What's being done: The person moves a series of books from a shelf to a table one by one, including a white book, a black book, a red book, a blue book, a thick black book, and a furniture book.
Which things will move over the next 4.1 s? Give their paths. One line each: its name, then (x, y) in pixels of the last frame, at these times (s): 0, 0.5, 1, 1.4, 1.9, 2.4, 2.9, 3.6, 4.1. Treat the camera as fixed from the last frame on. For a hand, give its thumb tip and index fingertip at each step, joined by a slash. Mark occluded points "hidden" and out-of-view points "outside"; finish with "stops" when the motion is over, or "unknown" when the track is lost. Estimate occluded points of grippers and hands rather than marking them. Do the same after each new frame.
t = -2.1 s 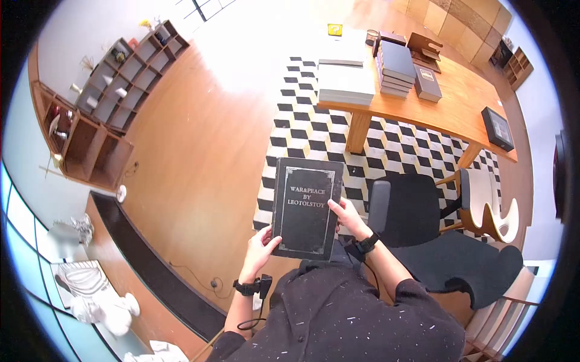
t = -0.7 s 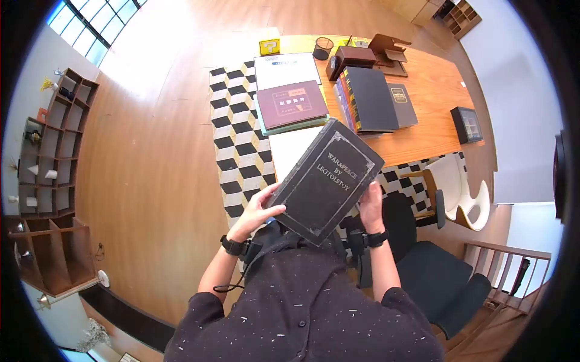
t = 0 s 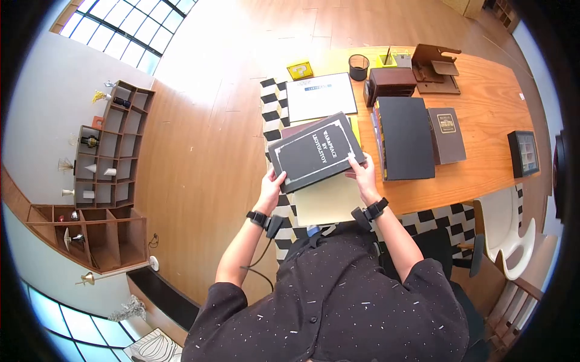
black War and Peace book: (317, 152) (318, 138) (314, 140) (314, 140) hidden hidden hidden hidden hidden
left hand: (285, 173)/(285, 165) (282, 158)/(274, 150) (263, 282)/(261, 280) (291, 321)/(291, 318) (316, 331)/(317, 329) (319, 322)/(323, 318) (322, 311)/(323, 306) (343, 347)/(345, 343) (369, 339)/(371, 336)
right hand: (352, 156)/(356, 153) (355, 158)/(367, 143) (332, 195)/(329, 193) (275, 256)/(275, 252) (281, 257)/(286, 251) (227, 280)/(231, 281) (253, 299)/(254, 297) (281, 347)/(281, 343) (296, 355)/(297, 351)

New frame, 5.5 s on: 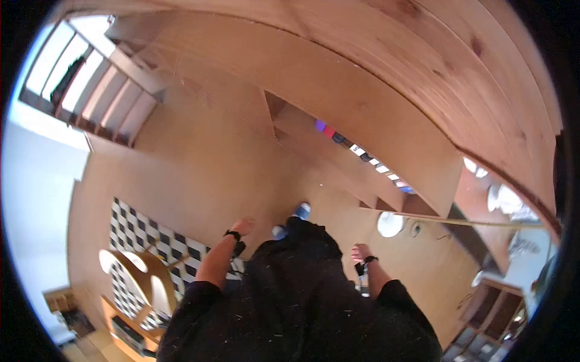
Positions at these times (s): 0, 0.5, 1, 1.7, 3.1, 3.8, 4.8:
black book with purple and white spine: (320, 125) hidden hidden hidden (321, 241) (358, 346) outside
left hand: (252, 224)/(255, 225) (294, 154)/(293, 132) (324, 122)/(324, 117) (298, 103)/(298, 97) (315, 218)/(329, 215) (374, 338)/(398, 332) outside
right hand: (355, 244)/(351, 246) (349, 231)/(345, 231) (323, 256)/(320, 256) (303, 252)/(302, 253) (297, 253)/(313, 256) (332, 337)/(335, 339) outside

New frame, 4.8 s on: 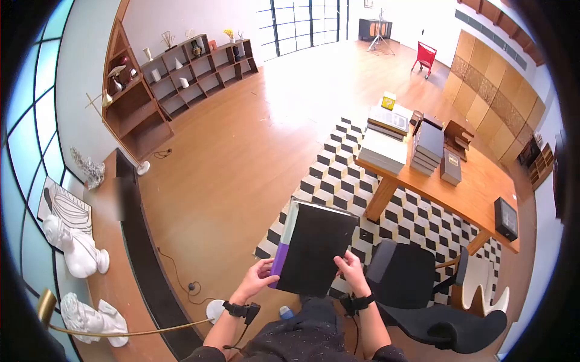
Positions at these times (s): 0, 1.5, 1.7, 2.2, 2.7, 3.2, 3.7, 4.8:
black book with purple and white spine: (313, 248) (373, 143) (381, 141) (386, 144) (384, 142) (384, 142) hidden hidden
left hand: (277, 277)/(275, 259) (352, 135)/(351, 137) (361, 132)/(360, 132) (370, 135)/(367, 134) (340, 158)/(336, 154) (291, 251)/(289, 256) (303, 284)/(305, 288) (336, 285)/(338, 281)
right hand: (335, 257)/(333, 253) (398, 148)/(400, 147) (403, 150)/(404, 150) (406, 152)/(408, 153) (397, 131)/(400, 134) (323, 149)/(328, 149) (278, 188)/(283, 185) (231, 263)/(232, 258)

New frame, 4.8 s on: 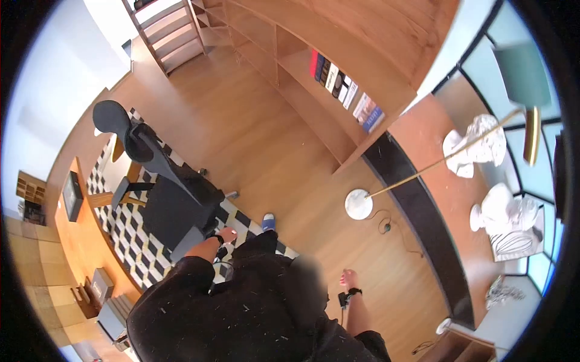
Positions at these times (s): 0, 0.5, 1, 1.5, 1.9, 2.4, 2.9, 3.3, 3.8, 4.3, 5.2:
red hardcover book: (314, 63) (314, 63) (314, 63) (314, 63) (314, 63) (311, 62) (301, 55) (293, 50) (290, 75) (306, 109) (284, 250)
left hand: (236, 235)/(234, 239) (248, 195)/(247, 196) (244, 141)/(244, 143) (280, 84)/(279, 80) (307, 54)/(307, 46) (310, 55)/(311, 55) (306, 54)/(307, 53) (282, 45)/(279, 41) (281, 66)/(287, 60) (311, 90)/(327, 91) (301, 214)/(319, 231)
right hand: (343, 269)/(342, 273) (328, 223)/(327, 226) (332, 198)/(328, 201) (325, 189)/(321, 190) (285, 195)/(283, 195) (265, 166)/(263, 167) (265, 161)/(264, 163) (264, 164)/(262, 165) (289, 118)/(295, 124) (290, 120)/(300, 132) (260, 257)/(270, 255)

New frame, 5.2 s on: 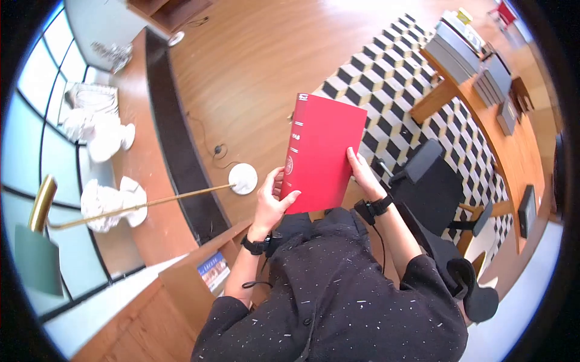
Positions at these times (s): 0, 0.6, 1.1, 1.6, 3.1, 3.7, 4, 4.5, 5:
red hardcover book: (324, 154) (356, 123) (406, 82) (432, 72) (466, 28) (465, 29) (465, 29) (465, 29) hidden
left hand: (299, 191)/(284, 169) (318, 126)/(319, 105) (385, 73)/(384, 56) (416, 44)/(417, 37) (448, 11)/(447, 10) (432, 16)/(429, 15) (362, 41)/(355, 41) (354, 131)/(352, 134) (353, 160)/(355, 163)
right hand: (349, 149)/(339, 149) (378, 131)/(376, 127) (446, 84)/(444, 82) (471, 87)/(467, 87) (485, 45)/(486, 49) (486, 44)/(490, 45) (465, 29)/(463, 27) (401, 24)/(397, 24) (398, 60)/(395, 58)

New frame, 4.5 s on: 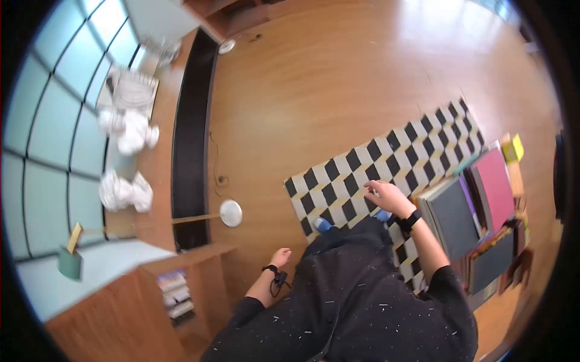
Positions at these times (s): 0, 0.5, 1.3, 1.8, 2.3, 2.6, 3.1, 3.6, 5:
left hand: (290, 250)/(290, 250) (283, 268)/(285, 268) (293, 270)/(295, 271) (293, 286)/(298, 284) (264, 297)/(268, 296) (261, 303)/(265, 302) (253, 324)/(256, 322) (239, 337)/(241, 336) (185, 329)/(184, 329)
right hand: (367, 194)/(368, 187) (388, 192)/(388, 187) (257, 158)/(261, 159) (286, 174)/(291, 176) (250, 221)/(254, 221) (241, 234)/(245, 231) (211, 266)/(215, 264) (243, 278)/(248, 278) (251, 304)/(255, 302)

